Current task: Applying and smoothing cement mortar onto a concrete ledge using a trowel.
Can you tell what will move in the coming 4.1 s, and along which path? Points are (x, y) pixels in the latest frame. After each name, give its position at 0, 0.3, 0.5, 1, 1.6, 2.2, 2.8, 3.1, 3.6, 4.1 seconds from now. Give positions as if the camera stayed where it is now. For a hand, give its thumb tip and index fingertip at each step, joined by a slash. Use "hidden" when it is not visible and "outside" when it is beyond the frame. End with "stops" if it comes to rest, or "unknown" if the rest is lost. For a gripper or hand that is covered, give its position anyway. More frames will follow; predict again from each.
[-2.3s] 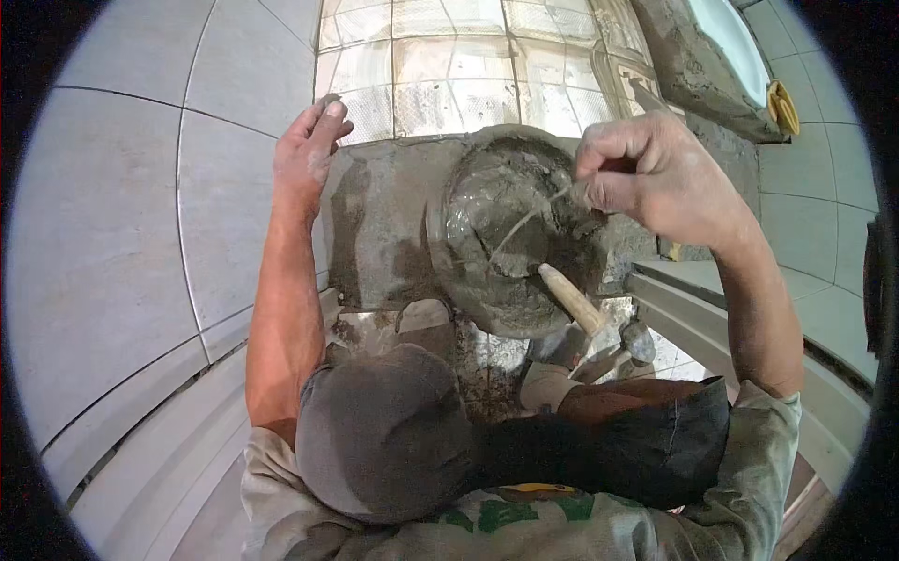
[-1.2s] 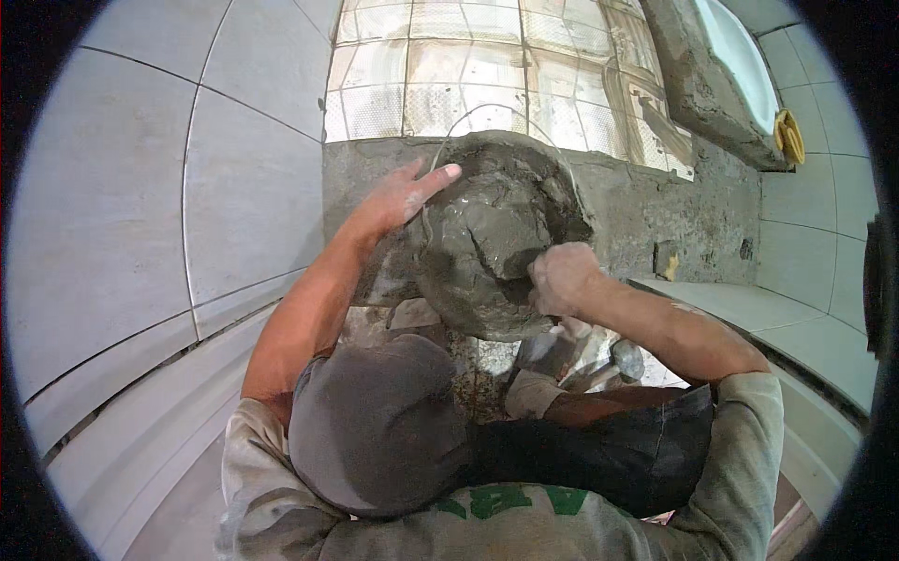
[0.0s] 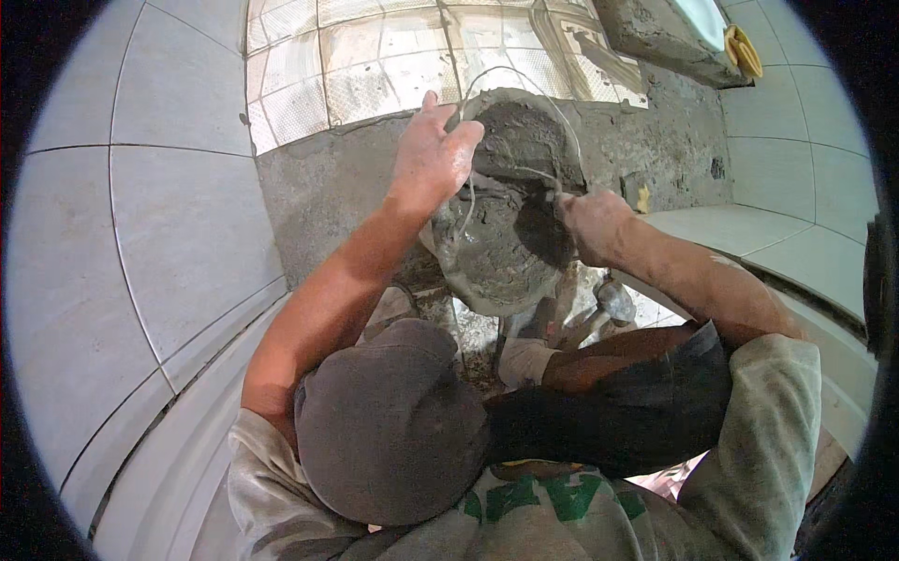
mortar bucket with wire handle: (508, 201) (505, 203) (503, 201) (493, 205) (469, 198) (463, 201) (456, 217) (383, 225) (249, 178) (258, 163)
wooden-handled trowel: (541, 189) (533, 209) (527, 228) (503, 259) (491, 216) (554, 217) (628, 150) (574, 154) (469, 180) (475, 187)
left hand: (483, 156)/(477, 115) (471, 119)/(441, 104) (465, 118)/(429, 104) (459, 146)/(410, 120) (409, 133)/(389, 119) (390, 152)/(386, 124) (380, 201)/(377, 142) (328, 243)/(319, 161) (126, 260)/(120, 223) (121, 230)/(118, 200)
right hand: (584, 230)/(579, 206) (578, 264)/(571, 238) (572, 278)/(566, 262) (538, 302)/(535, 296) (552, 264)/(539, 255) (633, 288)/(623, 266) (649, 239)/(651, 195) (596, 222)/(597, 193) (499, 215)/(499, 195) (496, 225)/(497, 207)

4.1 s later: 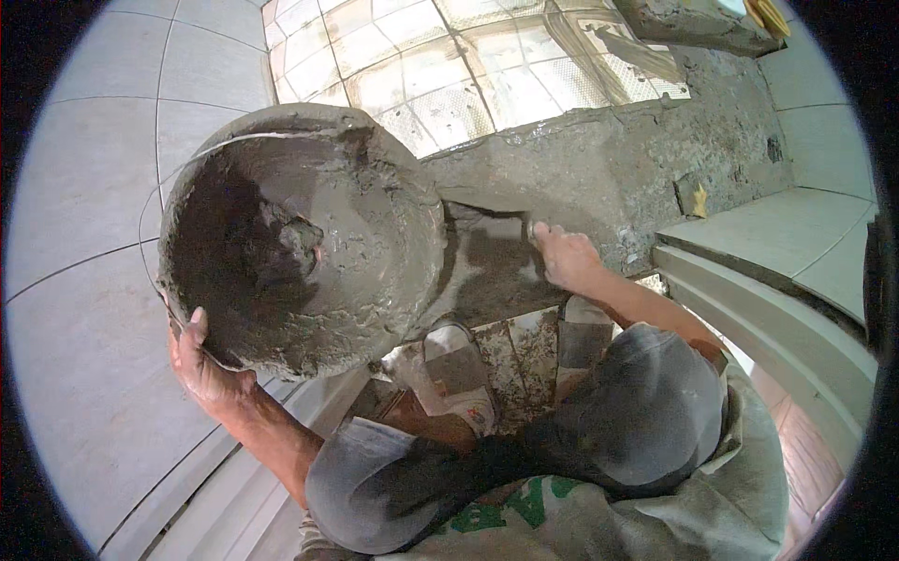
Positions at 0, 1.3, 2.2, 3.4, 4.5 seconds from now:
mortar bucket with wire handle: (302, 241) (592, 95) (747, 156) stops
wooden-handled trowel: (517, 224) (517, 241) (580, 253) (460, 226) (523, 202)
left hand: (194, 315)/(186, 286) (595, 26)/outside (717, 103)/(716, 89) (309, 160)/(314, 153) (290, 179)/(296, 169)
right hand: (546, 256)/(545, 237) (546, 285)/(549, 264) (580, 293)/(592, 280) (484, 240)/(493, 242) (544, 225)/(559, 222)

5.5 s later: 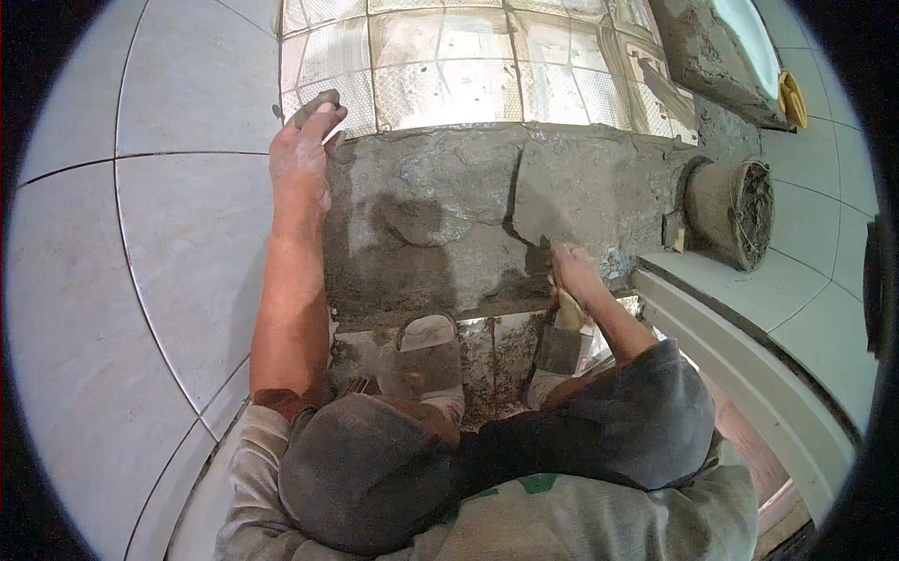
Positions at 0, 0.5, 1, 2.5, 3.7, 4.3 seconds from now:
wooden-handled trowel: (548, 224) (464, 223) (464, 220) (406, 245) (519, 217) (388, 229)
left hand: (328, 104)/(333, 96) (325, 95)/(330, 88) (314, 98)/(320, 88) (290, 92)/(292, 82) (274, 97)/(280, 86) (269, 96)/(273, 85)
right hand: (552, 250)/(552, 266) (483, 243)/(497, 251) (488, 235)/(504, 228) (427, 267)/(433, 264) (530, 243)/(544, 240) (406, 249)/(409, 244)

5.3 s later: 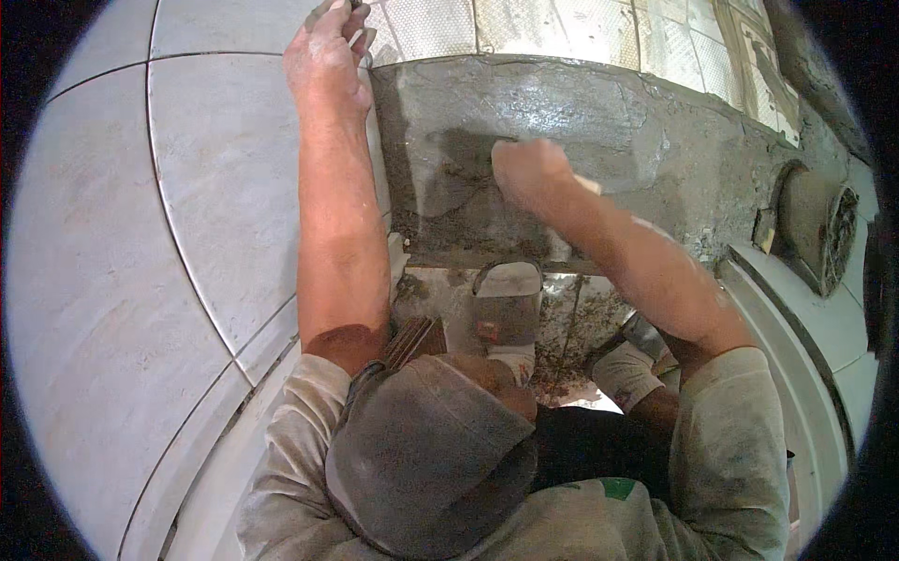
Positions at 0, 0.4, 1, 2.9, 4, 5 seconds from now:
wooden-handled trowel: (482, 157) (483, 171) (479, 136) (484, 170) (477, 145) (564, 165)
left hand: (340, 7)/(342, 1) (341, 4)/outside (342, 10)/(344, 3) (309, 7)/outside (328, 5)/outside (338, 10)/(340, 3)
right hand: (507, 173)/(516, 171) (513, 187)/(523, 184) (514, 143)/(517, 148) (524, 184)/(527, 183) (510, 152)/(517, 156) (588, 186)/(607, 179)

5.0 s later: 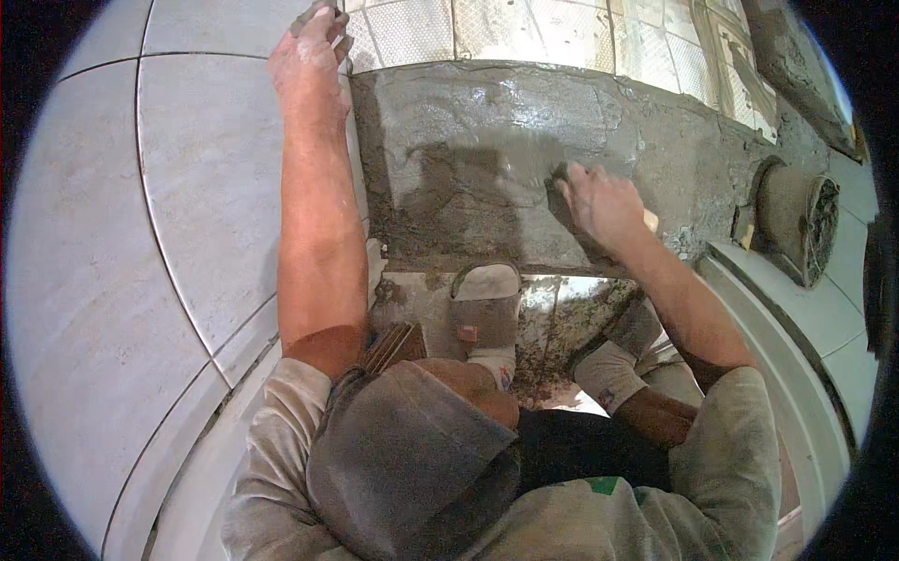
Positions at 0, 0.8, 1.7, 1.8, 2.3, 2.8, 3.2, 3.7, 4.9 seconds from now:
wooden-handled trowel: (541, 168) (548, 132) (632, 158) (633, 170) (527, 185) (615, 177) (582, 190) (538, 173) (541, 194)
left hand: (322, 16)/(323, 10) (328, 13)/(329, 8) (320, 14)/(319, 9) (333, 11)/(333, 6) (345, 11)/(344, 6) (345, 12)/(347, 6) (345, 16)/(346, 10) (340, 21)/(340, 13) (352, 14)/(355, 9)
right hand: (565, 188)/(584, 181) (567, 155)/(579, 153) (649, 183)/(655, 188) (642, 196)/(649, 197) (552, 197)/(559, 203) (644, 207)/(654, 204) (605, 211)/(620, 202) (566, 188)/(582, 185) (562, 217)/(568, 220)

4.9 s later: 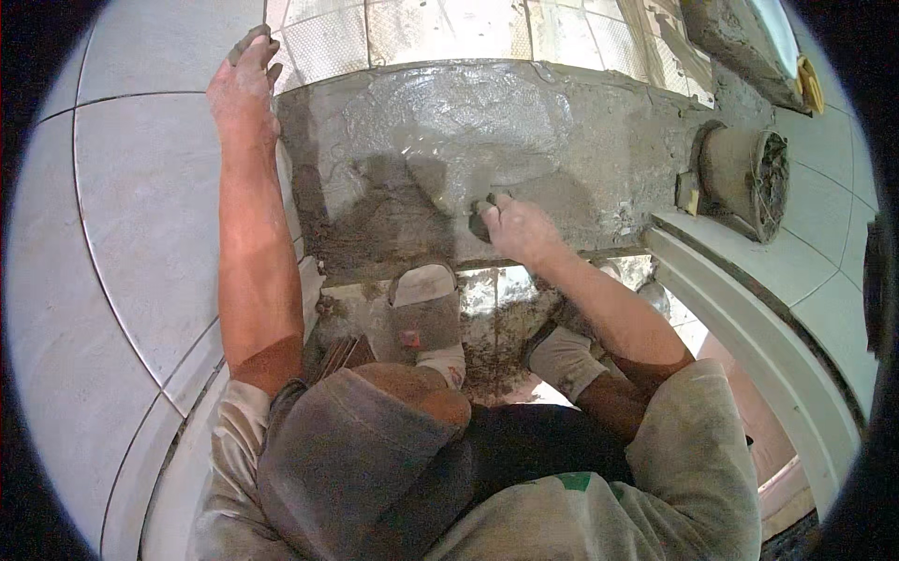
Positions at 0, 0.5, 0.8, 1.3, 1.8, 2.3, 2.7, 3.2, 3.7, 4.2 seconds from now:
wooden-handled trowel: (466, 191) (585, 153) (548, 159) (412, 189) (543, 141) (444, 163) (420, 175) (497, 167) (525, 168) (533, 230)
left hand: (261, 38)/(265, 33) (247, 42)/(248, 35) (254, 32)/(259, 23) (251, 30)/(256, 24) (250, 38)/(251, 31) (254, 39)/(256, 31) (245, 38)/(247, 30) (267, 40)/(266, 34) (289, 40)/(285, 37) (277, 32)/(275, 26)
right hand: (490, 210)/(498, 212) (598, 180)/(597, 188) (561, 180)/(556, 196) (438, 207)/(446, 213) (567, 164)/(578, 162) (469, 208)/(468, 193) (452, 188)/(467, 181) (534, 194)/(541, 185) (557, 201)/(551, 211) (557, 278)/(557, 268)

